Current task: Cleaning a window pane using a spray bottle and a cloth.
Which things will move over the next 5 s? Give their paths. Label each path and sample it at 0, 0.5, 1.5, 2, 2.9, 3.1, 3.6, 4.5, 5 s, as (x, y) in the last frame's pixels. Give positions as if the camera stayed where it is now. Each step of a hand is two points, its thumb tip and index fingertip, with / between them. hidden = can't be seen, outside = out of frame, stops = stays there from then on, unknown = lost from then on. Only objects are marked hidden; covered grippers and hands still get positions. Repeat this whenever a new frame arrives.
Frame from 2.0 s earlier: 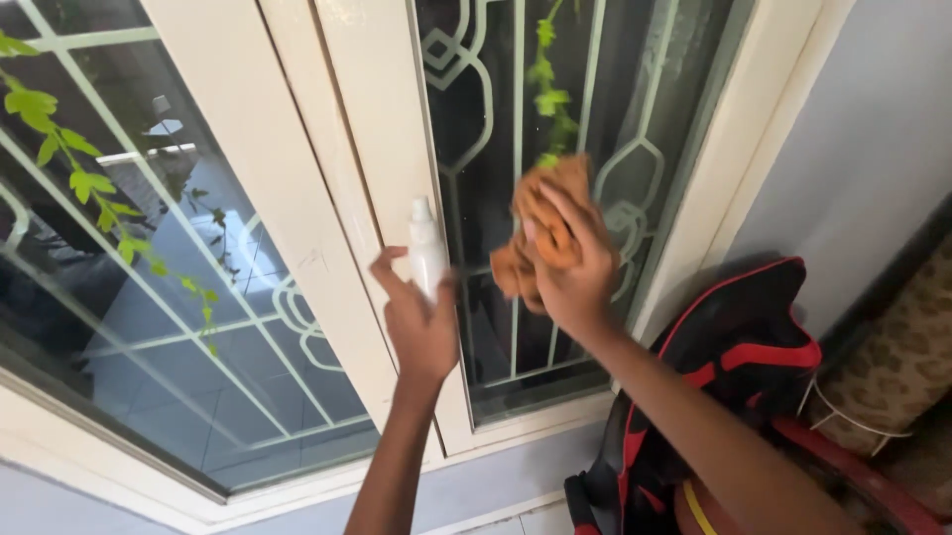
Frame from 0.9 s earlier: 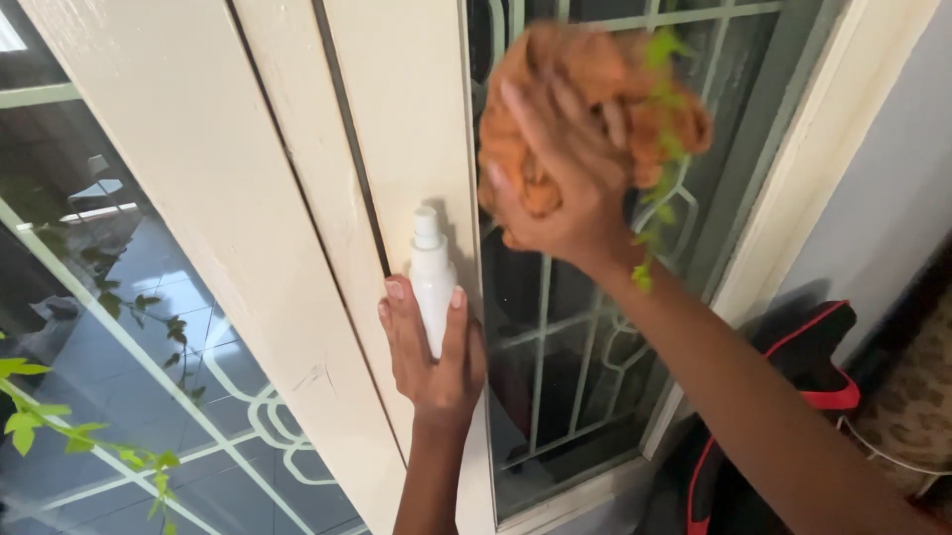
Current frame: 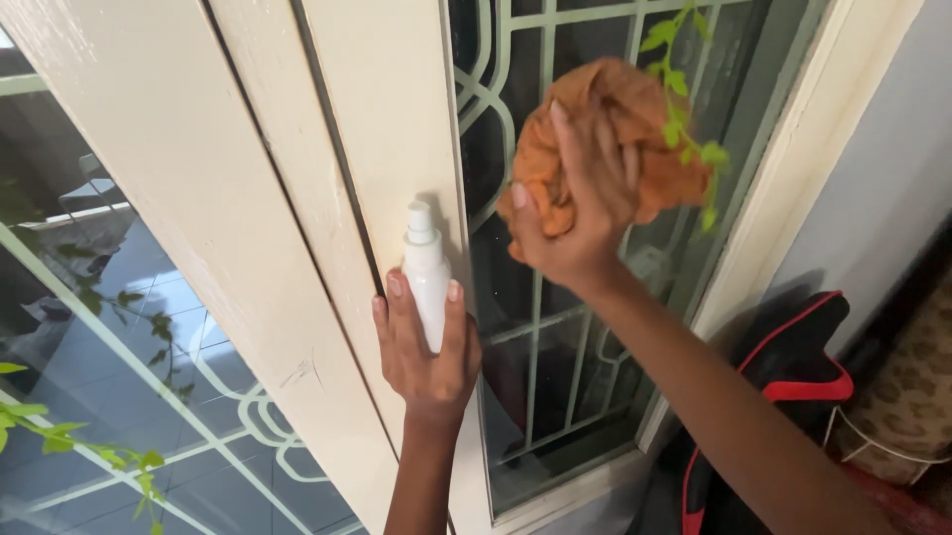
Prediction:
white spray bottle: (425, 276) (429, 275) (428, 277) (427, 278) (494, 248) (504, 248) (521, 246) (442, 325) (464, 340)
orange cloth: (602, 156) (555, 263) (560, 287) (558, 282) (765, 136) (710, 176) (783, 134) (640, 174) (559, 363)
left hand: (448, 301)/(453, 281) (453, 295)/(456, 279) (452, 298)/(455, 281) (455, 301)/(458, 281) (517, 282)/(522, 255) (526, 280)/(529, 255) (543, 280)/(547, 253) (470, 336)/(472, 326) (490, 354)/(488, 344)
right hand: (523, 180)/(560, 107) (496, 312)/(488, 276) (500, 321)/(501, 299) (491, 310)/(494, 261) (704, 142)/(761, 81) (637, 197)/(671, 132) (700, 155)/(741, 96) (560, 207)/(577, 143) (520, 399)/(515, 367)

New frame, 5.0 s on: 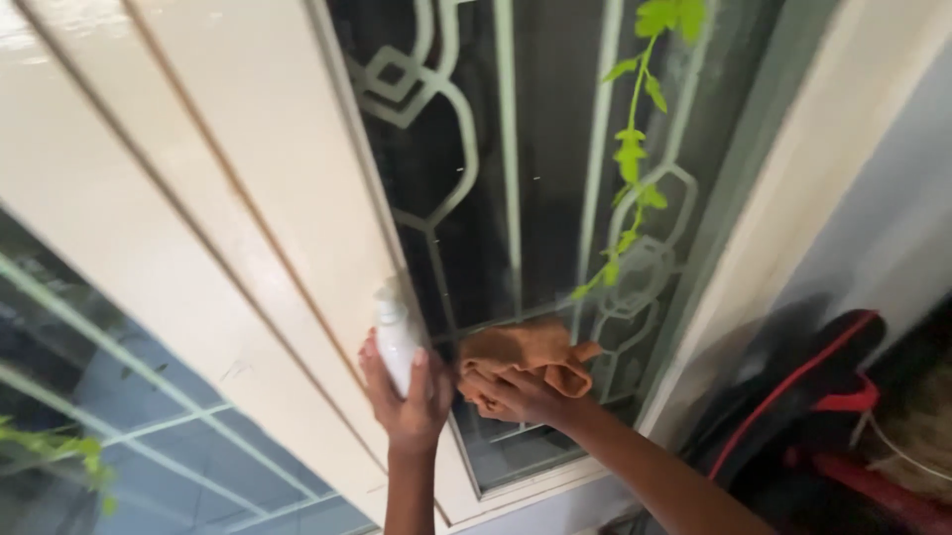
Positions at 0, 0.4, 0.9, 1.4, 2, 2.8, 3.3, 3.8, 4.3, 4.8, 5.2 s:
white spray bottle: (396, 342) (397, 343) (402, 345) (405, 342) (411, 345) (405, 340) (407, 339) (410, 344) (412, 345) (418, 354) (410, 370)
orange cloth: (524, 361) (655, 270) (530, 338) (661, 253) (547, 326) (648, 309) (563, 348) (509, 390) (615, 268) (536, 371) (512, 317)
left hand: (429, 356)/(415, 350) (430, 353)/(418, 346) (434, 357)/(421, 355) (435, 356)/(425, 353) (440, 359)/(430, 352) (436, 352)/(427, 344) (438, 353)/(430, 344) (444, 362)/(433, 355) (442, 362)/(429, 353) (450, 375)/(436, 366) (442, 392)/(417, 378)
right hand: (482, 394)/(474, 363) (586, 288)/(618, 248) (482, 364)/(487, 336) (598, 265)/(636, 226) (508, 369)/(489, 345) (588, 337)/(609, 291) (506, 368)/(523, 328) (464, 409)/(475, 379) (547, 292)/(566, 256) (487, 403)/(485, 381) (461, 332)/(450, 295)

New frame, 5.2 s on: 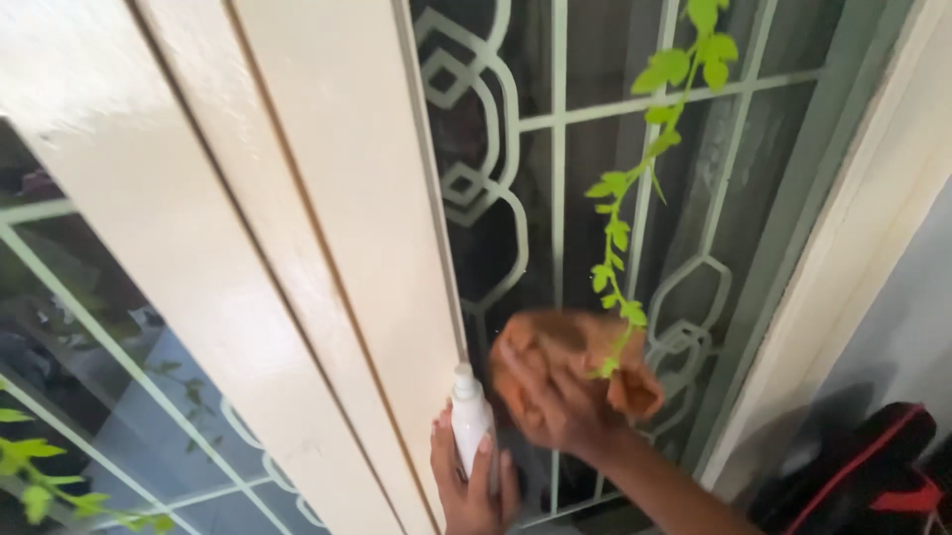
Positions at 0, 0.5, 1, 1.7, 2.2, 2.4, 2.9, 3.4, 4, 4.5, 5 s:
white spray bottle: (472, 421) (341, 218) (325, 218) (342, 228) (366, 225) (362, 226) (340, 191) (456, 273) stops
orange cloth: (573, 372) (525, 149) (507, 208) (499, 178) (520, 283) (552, 178) (656, 173) (634, 270) (734, 208) (762, 167) (600, 342)
left hand: (500, 445)/(481, 428) (393, 269)/(324, 232) (370, 276)/(343, 238) (384, 277)/(369, 237) (415, 284)/(399, 240) (406, 284)/(395, 243) (394, 247)/(383, 206) (480, 314)/(483, 289) stops
right hand: (522, 385)/(513, 348) (439, 172)/(449, 81) (424, 240)/(424, 163) (416, 218)/(417, 116) (424, 312)/(458, 294) (462, 186)/(488, 159) (569, 179)/(588, 164) (623, 211)/(635, 198) (649, 238)/(680, 222) (676, 194)/(713, 170) (564, 354)/(568, 301)

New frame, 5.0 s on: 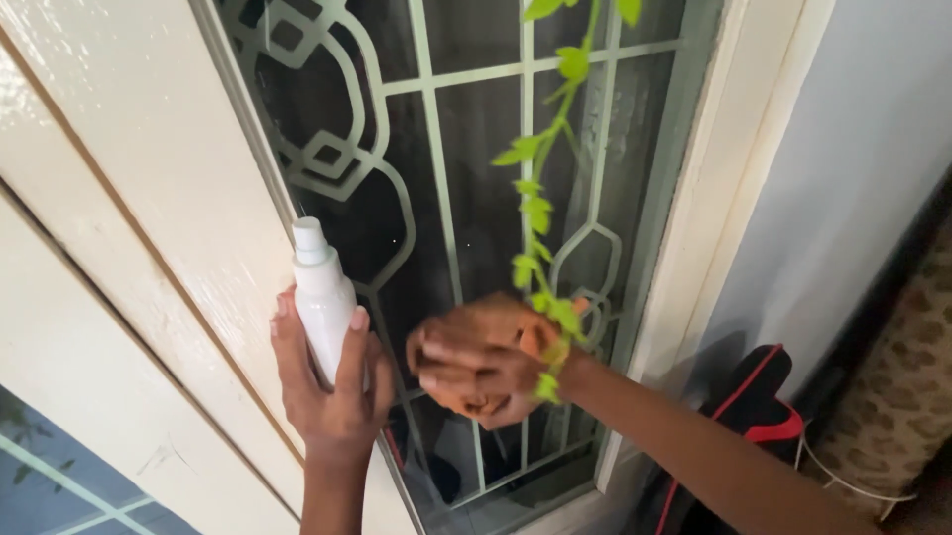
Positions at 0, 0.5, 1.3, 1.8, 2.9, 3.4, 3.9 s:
white spray bottle: (324, 300) (348, 294) (351, 294) (374, 337) (435, 368) (174, 412) (269, 378)
orange cloth: (498, 354) (542, 316) (499, 391) (491, 405) (525, 323) (368, 290) (367, 321)
left hand: (362, 334)/(359, 310) (374, 331)/(371, 304) (386, 339)/(380, 304) (410, 375)/(406, 345) (458, 408)/(449, 375) (242, 445)/(204, 426) (304, 409)/(292, 393)
right hand: (465, 368)/(459, 315) (475, 358)/(509, 291) (441, 443)/(446, 401) (430, 459)/(425, 427) (485, 382)/(493, 325) (282, 323)/(306, 254) (304, 338)/(328, 277)

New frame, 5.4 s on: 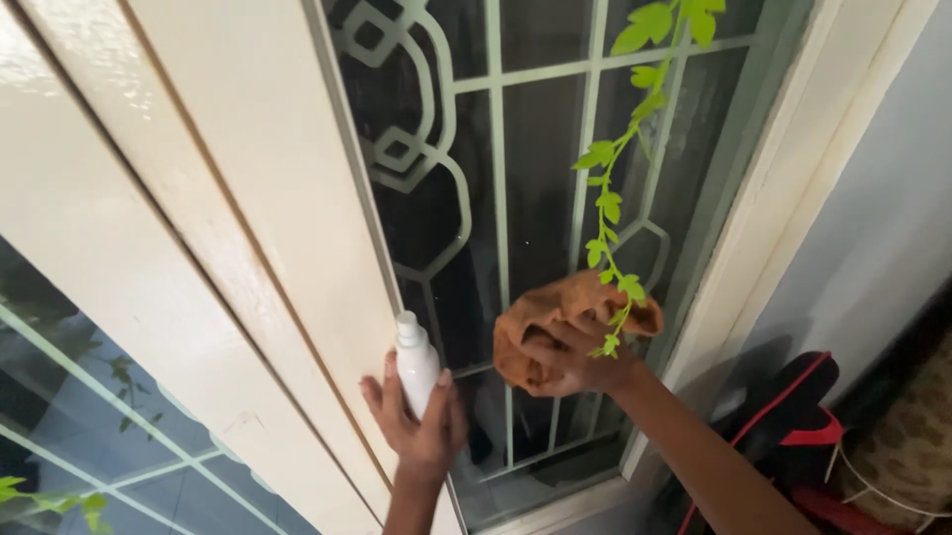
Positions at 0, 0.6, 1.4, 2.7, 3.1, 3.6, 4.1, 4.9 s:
white spray bottle: (418, 366) (429, 374) (432, 362) (428, 362) (425, 357) (427, 356) (428, 353) (433, 349)
orange cloth: (570, 327) (509, 257) (599, 267) (552, 353) (642, 284) (536, 391) (687, 267) (599, 320)
left hand: (446, 388)/(443, 377) (454, 389)/(450, 377) (455, 377)/(454, 366) (459, 377)/(453, 364) (450, 378)/(453, 361) (461, 374)/(457, 359) (452, 367)/(451, 353) (451, 366)/(453, 352)
right hand: (526, 382)/(526, 348) (437, 303)/(455, 244) (530, 283)/(571, 223) (525, 393)/(513, 353) (583, 301)/(622, 244) (506, 440)/(503, 404) (624, 313)/(634, 255) (535, 354)/(563, 305)

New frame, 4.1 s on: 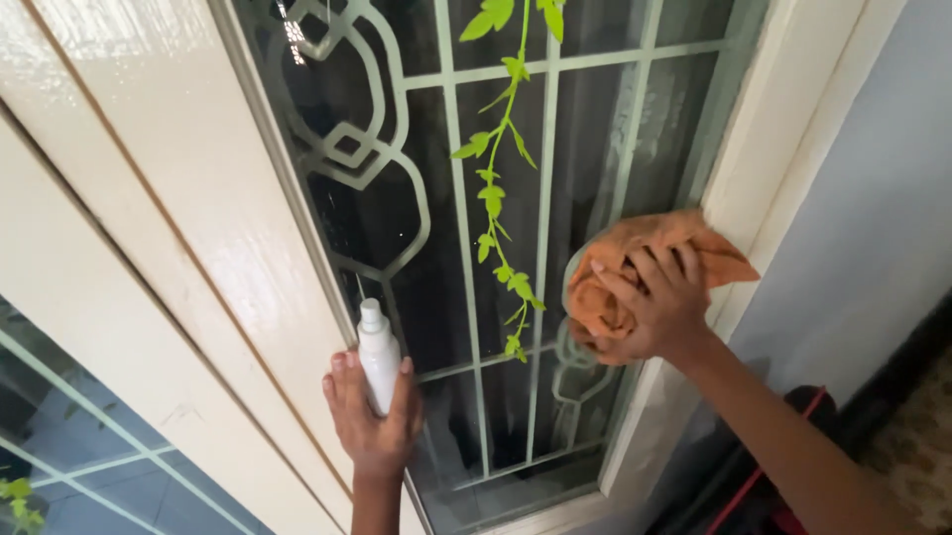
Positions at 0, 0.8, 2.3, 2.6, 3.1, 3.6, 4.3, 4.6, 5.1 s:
white spray bottle: (379, 357) (385, 352) (385, 518) (452, 515) (537, 501) (607, 432) (577, 460) (560, 479) (567, 492)
orange cloth: (647, 279) (556, 330) (356, 483) (290, 422) (339, 385) (351, 387) stops
left hand: (405, 372)/(402, 357) (405, 371)/(403, 356) outside/(353, 485) (315, 461)/(281, 421) (364, 401)/(356, 395) (401, 405)/(374, 394) (398, 439)/(376, 395) (403, 435)/(376, 393) (406, 430)/(376, 392)
right hand: (583, 325)/(594, 265) (491, 363)/(519, 313) (398, 515)/(399, 469) (467, 493)/(454, 467) (576, 444)/(530, 487) (635, 374)/(597, 420) (558, 454)/(566, 469) (533, 477)/(549, 485) (540, 480)/(558, 488)

